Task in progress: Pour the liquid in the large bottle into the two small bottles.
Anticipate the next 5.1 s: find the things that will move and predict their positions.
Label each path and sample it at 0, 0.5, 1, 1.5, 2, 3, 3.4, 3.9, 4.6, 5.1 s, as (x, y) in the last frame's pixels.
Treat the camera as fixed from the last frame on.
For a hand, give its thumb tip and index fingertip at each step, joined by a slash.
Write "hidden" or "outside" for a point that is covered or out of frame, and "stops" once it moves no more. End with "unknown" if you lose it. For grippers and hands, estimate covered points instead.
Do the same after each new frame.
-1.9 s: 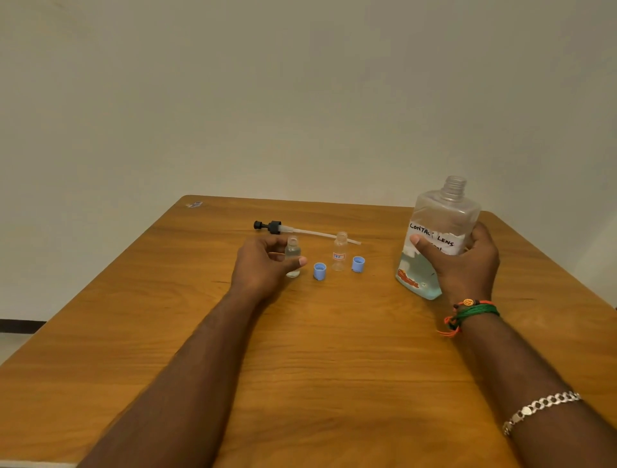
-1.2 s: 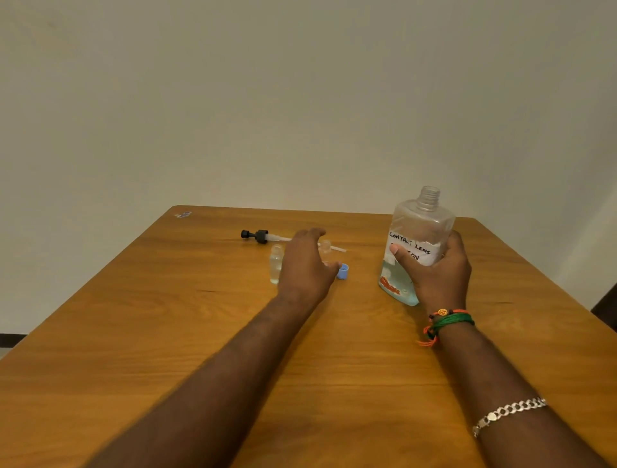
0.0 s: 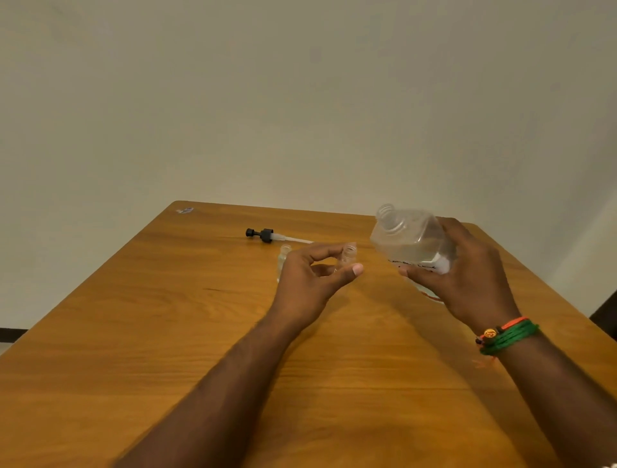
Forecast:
right hand: (400, 271)/(421, 221) (408, 277)/(413, 223) (412, 268)/(412, 221) (416, 265)/(414, 216) (416, 261)/(414, 215) stops

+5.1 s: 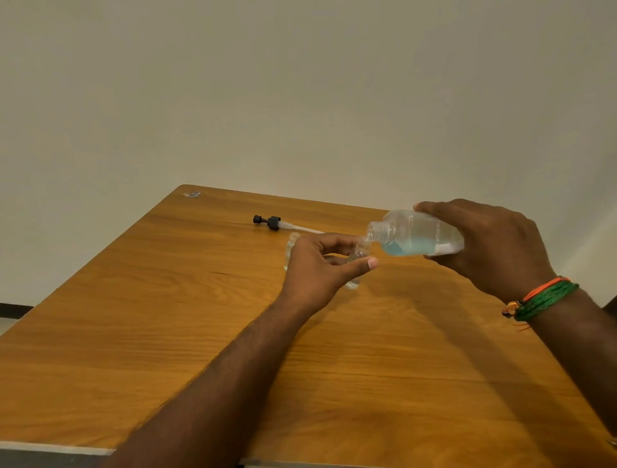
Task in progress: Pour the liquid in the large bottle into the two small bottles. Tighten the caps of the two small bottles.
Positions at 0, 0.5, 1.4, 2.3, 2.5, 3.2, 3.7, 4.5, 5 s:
large clear labeled solution bottle: (418, 234) (419, 234) (415, 235) (433, 241) stops
small clear bottle with sticker: (359, 261) (357, 261) (355, 260) (360, 259) (360, 258) (359, 256) (359, 260) (346, 254) (354, 251)
left hand: (372, 262)/(361, 243) (372, 261)/(359, 243) (370, 258)/(356, 240) (364, 258)/(353, 241) (363, 256)/(353, 241) (358, 254)/(347, 239) (338, 241)/(329, 231) (305, 254)/(289, 234) (304, 252)/(288, 237)
right hand: (428, 253)/(425, 206) (427, 252)/(425, 205) (414, 264)/(422, 213) (413, 237)/(442, 226) (418, 235)/(468, 219) (348, 282)/(355, 266) (337, 271)/(349, 264) (339, 260)/(356, 242) (318, 268)/(302, 254)

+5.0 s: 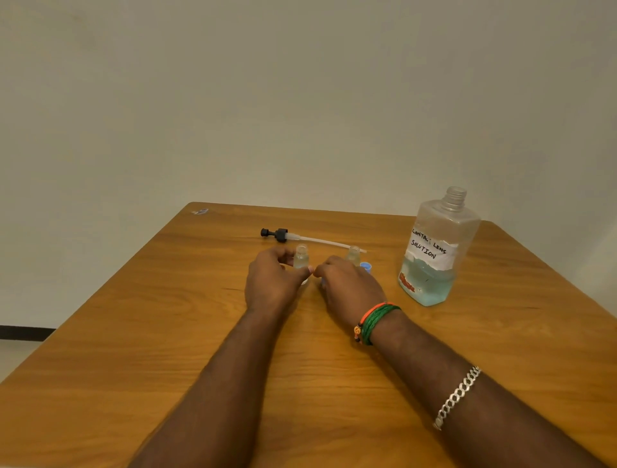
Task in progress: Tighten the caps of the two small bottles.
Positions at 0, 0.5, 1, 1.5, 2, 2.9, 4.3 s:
small clear bottle: (302, 264) (304, 260) (327, 262) (336, 267) stops
small blue cap: (336, 283) (342, 289) (357, 232) (352, 238) (343, 250) (342, 248) (348, 248)
left hand: (312, 263)/(295, 249) (315, 258)/(299, 244) (340, 263)/(328, 249) (348, 268)/(341, 254) (350, 274)/(343, 261) stops
right hand: (327, 278)/(310, 265) (337, 291)/(331, 284) (361, 230)/(363, 207) (356, 240)/(356, 227) (345, 253)/(346, 239) (357, 248)/(354, 232) (346, 249)/(353, 228)

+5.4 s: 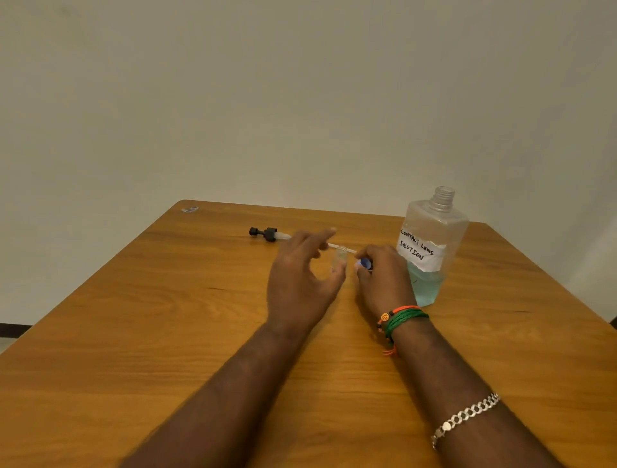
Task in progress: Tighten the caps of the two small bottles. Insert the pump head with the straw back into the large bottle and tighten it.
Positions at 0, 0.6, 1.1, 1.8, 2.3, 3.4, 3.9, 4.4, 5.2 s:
small clear bottle with sticker: (338, 262) (340, 266) (336, 266) (333, 269) (335, 268) (337, 271) (336, 271) (332, 268) (325, 268)
small blue cap: (365, 262) (362, 241) (346, 244) (342, 248) (340, 248) (346, 251) (343, 251) (340, 248) (328, 248)
left hand: (344, 261)/(330, 223) (348, 268)/(336, 250) (346, 271)/(335, 254) (347, 269)/(334, 254) (346, 269)/(330, 252) (347, 271)/(337, 257) (349, 270)/(338, 257) (327, 257)/(311, 254) (261, 260)/(267, 249)
right hand: (360, 264)/(356, 256) (358, 238)/(368, 236) (349, 244)/(347, 232) (339, 251)/(346, 243) (378, 227)/(367, 238) (335, 253)/(348, 234) (334, 255)/(348, 239) (339, 253)/(341, 246) (319, 213)/(318, 217)

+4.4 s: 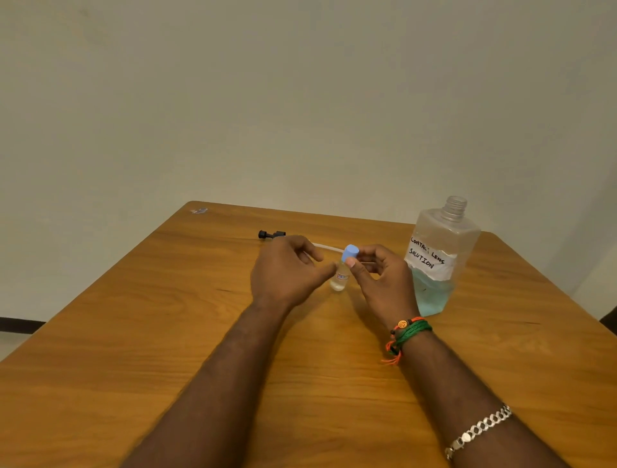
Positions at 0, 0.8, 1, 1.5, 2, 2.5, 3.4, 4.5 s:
large clear labeled solution bottle: (440, 257) (440, 257) (440, 257) (440, 257) (440, 257) (441, 262) (432, 270) (425, 276)
black pump head with straw: (279, 235) (279, 235) (279, 235) (275, 230) (445, 66) (616, 59) (489, 155) (450, 212)
left hand: (338, 262)/(322, 259) (271, 263)/(277, 252) (274, 257)/(276, 256) (269, 256)/(276, 255) (354, 234)/(355, 220) (478, 280)/(430, 216) (456, 285)/(415, 220) (448, 294)/(405, 227)
right hand: (349, 258)/(352, 252) (330, 218)/(329, 222) (296, 238)/(295, 230) (273, 239)/(273, 229) (446, 54)/(449, 35) outside (486, 149)/(491, 135) (439, 207)/(449, 194)

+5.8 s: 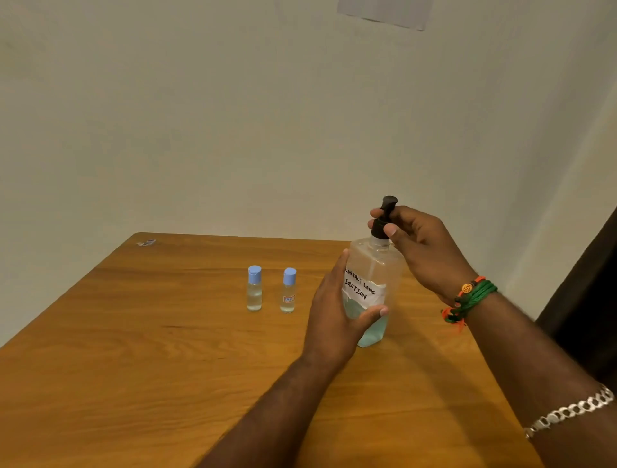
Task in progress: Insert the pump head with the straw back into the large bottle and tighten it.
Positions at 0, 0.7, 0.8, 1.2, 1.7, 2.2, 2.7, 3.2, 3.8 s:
right hand: (389, 224)/(375, 211) (372, 233)/(380, 221) (369, 231)/(383, 220) (428, 203)/(404, 216) (373, 230)/(377, 221) (369, 229)/(374, 228) (361, 228)/(377, 229) (361, 230)/(373, 225) (365, 230)/(372, 234)

